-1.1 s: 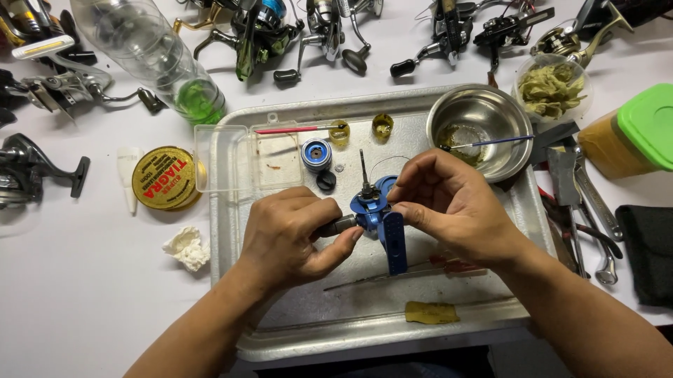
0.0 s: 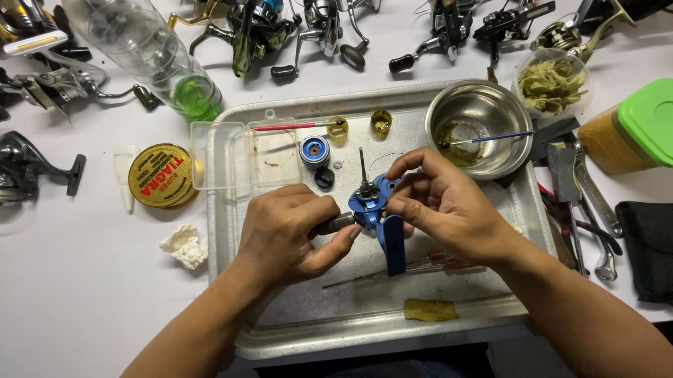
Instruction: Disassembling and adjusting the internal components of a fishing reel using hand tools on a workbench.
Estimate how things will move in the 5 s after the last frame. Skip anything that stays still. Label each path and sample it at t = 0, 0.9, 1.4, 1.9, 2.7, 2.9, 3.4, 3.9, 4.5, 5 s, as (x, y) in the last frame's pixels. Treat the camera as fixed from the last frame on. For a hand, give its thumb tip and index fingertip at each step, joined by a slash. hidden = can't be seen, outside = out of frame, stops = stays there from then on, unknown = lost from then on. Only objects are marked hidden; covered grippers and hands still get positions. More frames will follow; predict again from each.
blue fishing reel body: (372, 213) (373, 213) (372, 212) (374, 213) (372, 213) (372, 213) (372, 213) (342, 184) (369, 213) (361, 205)
small dark screw cap: hidden hidden (388, 209) (394, 209) (390, 209) (390, 209) (388, 209) (377, 227) (364, 247) (364, 247)
left hand: (357, 225)/(322, 231) (357, 227)/(322, 231) (357, 226)/(323, 231) (357, 226)/(323, 231) (358, 225)/(323, 230) (358, 227)/(323, 230) (357, 226)/(326, 229) (334, 200)/(316, 202) (361, 223)/(323, 230) (356, 217)/(315, 233)
right hand: (391, 206)/(391, 182) (391, 212)/(396, 190) (391, 220)/(398, 192) (394, 218)/(409, 198) (391, 222)/(402, 193) (391, 212)/(396, 192) (390, 218)/(395, 193) (381, 220)/(384, 213) (411, 250)/(389, 214) (384, 240)/(387, 223)

